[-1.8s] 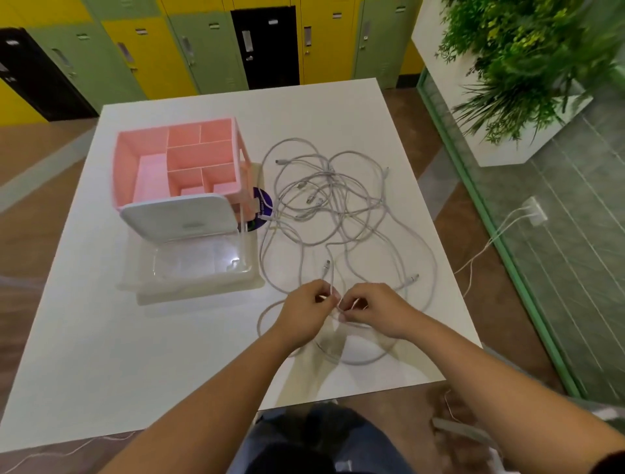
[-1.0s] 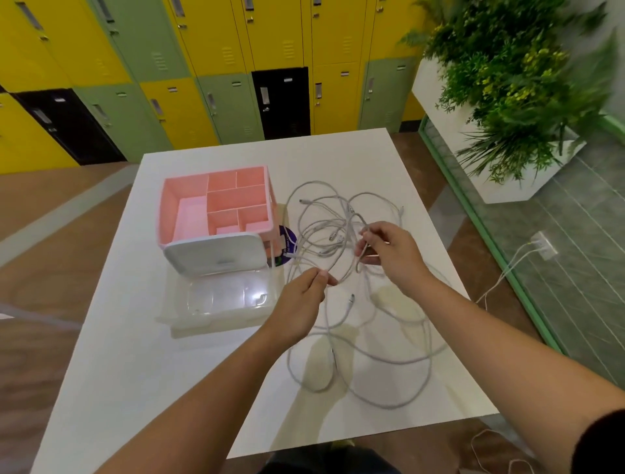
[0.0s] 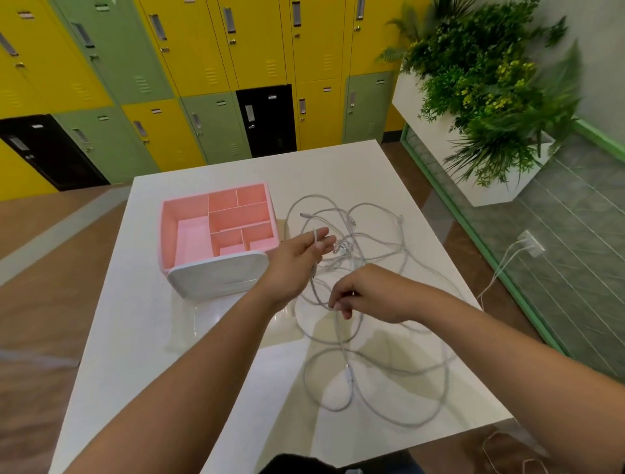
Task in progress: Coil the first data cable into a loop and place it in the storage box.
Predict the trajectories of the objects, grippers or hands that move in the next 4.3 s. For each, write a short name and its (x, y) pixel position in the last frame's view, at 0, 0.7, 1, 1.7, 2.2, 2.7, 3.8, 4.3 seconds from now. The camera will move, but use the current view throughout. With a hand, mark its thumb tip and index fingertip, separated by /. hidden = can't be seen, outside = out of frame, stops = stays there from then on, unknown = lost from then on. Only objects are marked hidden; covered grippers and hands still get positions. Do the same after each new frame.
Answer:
grey data cable: (320, 298) (339, 289) (347, 263) (341, 237) (350, 250) (340, 247) (351, 251) (352, 241)
left hand: (322, 242)/(331, 229) (337, 235)/(342, 225) (334, 255)/(347, 265) (333, 243)/(350, 247) (344, 224)/(368, 246) (339, 232)/(337, 212) (352, 252)/(365, 256) (345, 241)/(360, 247)
right hand: (336, 301)/(331, 310) (352, 287)/(345, 291) (360, 247)/(353, 249) (369, 208)/(361, 209) (362, 213)/(365, 223) (341, 266)/(338, 275) (364, 220)/(363, 226) (359, 223)/(356, 214)

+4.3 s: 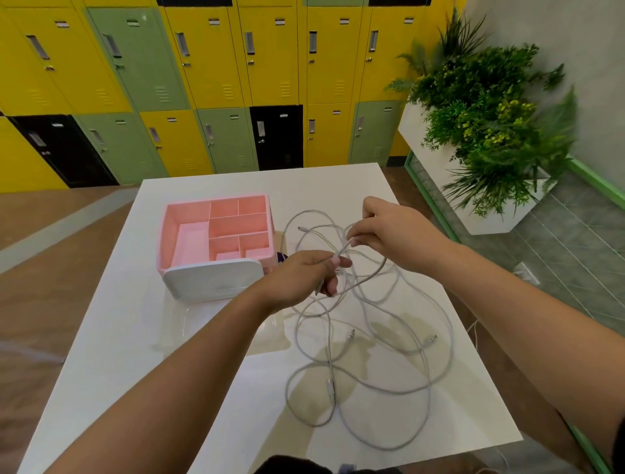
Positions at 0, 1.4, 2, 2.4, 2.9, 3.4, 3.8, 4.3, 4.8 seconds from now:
grey data cable: (342, 256) (324, 242) (324, 268) (337, 251) (337, 251) (332, 245) (332, 233) (321, 224) (323, 248)
left hand: (335, 255)/(349, 263) (325, 215)/(344, 211) (317, 236)/(326, 229) (341, 252)/(340, 275) (340, 250)/(344, 269) (338, 246)/(348, 259) (322, 228)/(344, 247) (317, 200)/(338, 194) (324, 235)/(332, 245)
right hand: (349, 239)/(347, 231) (340, 254)/(339, 262) (353, 271)/(328, 265) (351, 236)/(345, 239) (355, 243)/(357, 238) (357, 225)/(340, 228) (360, 217)/(359, 225) (335, 259)/(337, 270) (345, 253)/(328, 257)

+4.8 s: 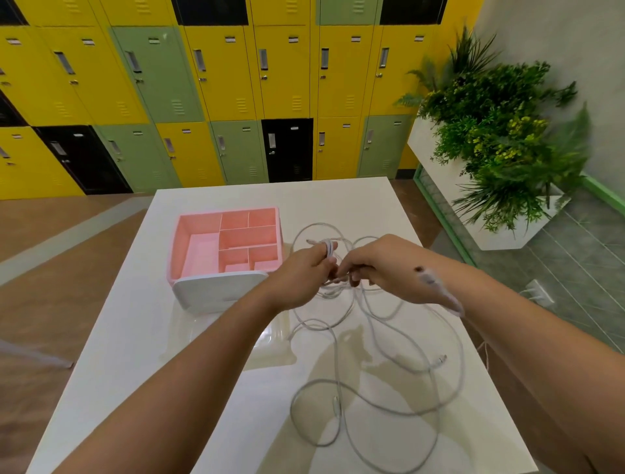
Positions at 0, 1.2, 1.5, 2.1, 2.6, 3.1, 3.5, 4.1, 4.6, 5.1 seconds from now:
grey data cable: (332, 264) (340, 271) (335, 283) (339, 288) (342, 294) (344, 274) (338, 267) (341, 255) (337, 258) (334, 259)
left hand: (333, 252)/(341, 261) (341, 249)/(333, 281) (348, 263)/(326, 285) (356, 257)/(330, 283) (357, 261)/(333, 290) (347, 242)/(337, 278) (332, 234)/(331, 266) (333, 227)/(336, 257) (331, 237)/(332, 258) (328, 222)/(331, 258)
right hand: (355, 270)/(338, 274) (355, 257)/(349, 252) (359, 271)/(344, 264) (360, 268)/(353, 270) (354, 273)/(350, 274) (346, 275)/(344, 273) (340, 267)/(338, 247) (342, 263)/(348, 229) (349, 267)/(348, 252) (337, 261)/(340, 274)

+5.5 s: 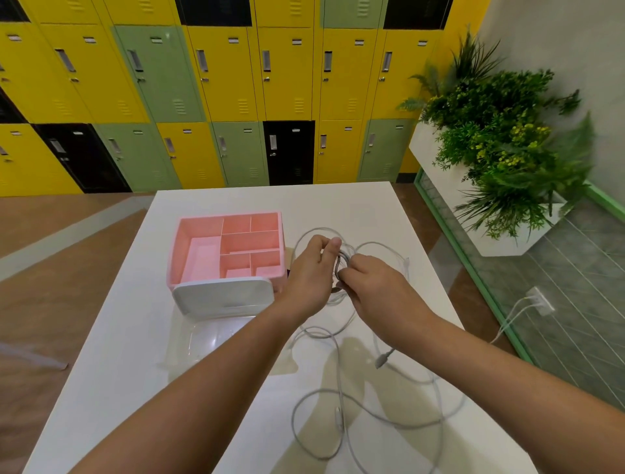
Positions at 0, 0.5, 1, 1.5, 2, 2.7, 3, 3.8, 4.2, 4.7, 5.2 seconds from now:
grey data cable: (340, 269) (340, 276) (336, 276) (337, 279) (339, 275) (347, 273) (345, 268) (357, 271) (352, 270) (346, 269) (349, 275)
left hand: (337, 234)/(340, 254) (346, 247)/(343, 262) (343, 243)/(336, 260) (338, 245)/(329, 276) (347, 246)/(334, 277) (349, 240)/(343, 275) (345, 240)/(338, 265) (344, 268)/(359, 262) (349, 271)/(353, 264) (336, 261)/(338, 261) (350, 262)/(355, 248)
right hand: (349, 287)/(350, 290) (347, 284)/(348, 290) (347, 284)/(344, 291) (370, 254)/(362, 265) (353, 265)/(352, 238) (356, 274)/(349, 265) (351, 271)/(341, 257) (363, 266)/(357, 249) (358, 267)/(352, 251) (351, 272)/(345, 257) (354, 270)/(349, 256)

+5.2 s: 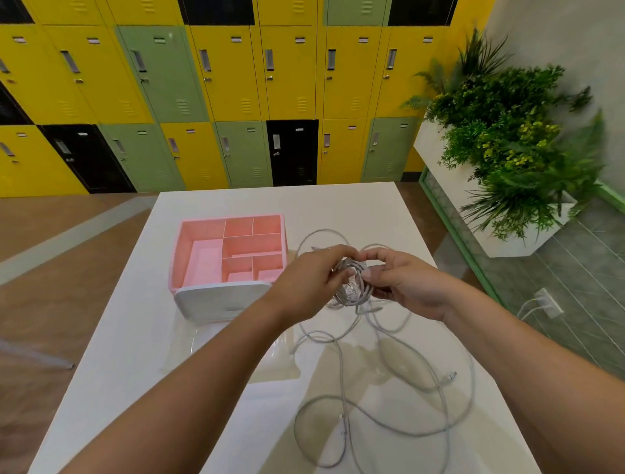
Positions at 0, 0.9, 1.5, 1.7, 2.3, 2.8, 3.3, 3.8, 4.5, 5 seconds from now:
grey data cable: (353, 281) (345, 282) (342, 279) (345, 287) (349, 276) (356, 285) (345, 279) (347, 282) (346, 296) (349, 289)
left hand: (353, 268)/(358, 254) (343, 264)/(336, 276) (314, 282)/(330, 267) (345, 292)/(331, 282) (345, 246)/(343, 267) (347, 272)/(351, 261) (335, 262)/(330, 268) (345, 266)/(344, 280) (347, 281)/(337, 293) (356, 267)/(335, 289)
right hand: (358, 276)/(352, 262) (355, 276)/(356, 273) (351, 273)/(354, 283) (357, 271)/(364, 280) (361, 251)/(356, 266) (353, 278)/(358, 250) (349, 280)/(347, 228) (358, 283)/(361, 247) (372, 274)/(355, 266) (371, 269)/(361, 269)

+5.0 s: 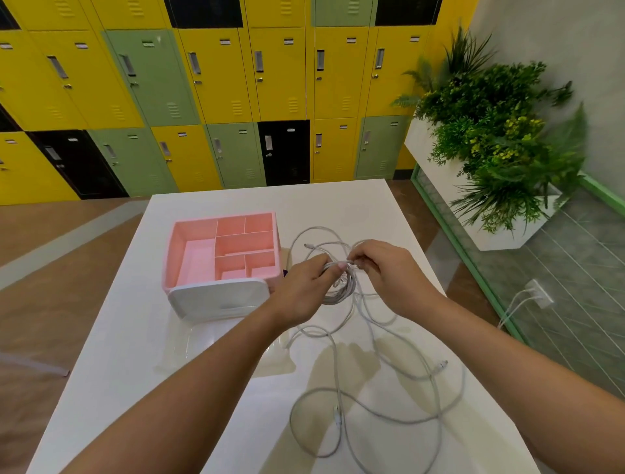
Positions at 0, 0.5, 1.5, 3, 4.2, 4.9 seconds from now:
grey data cable: (339, 281) (337, 271) (334, 269) (344, 272) (337, 259) (338, 256)
left hand: (344, 259)/(325, 281) (334, 243)/(336, 269) (340, 264)/(316, 243) (339, 265)/(341, 273) (325, 239)/(325, 258) (332, 245)/(333, 257)
right hand: (360, 262)/(350, 262) (342, 266)/(338, 251) (347, 266)/(348, 254) (352, 258)/(355, 250) (362, 263)/(364, 264) (349, 259)/(358, 253)

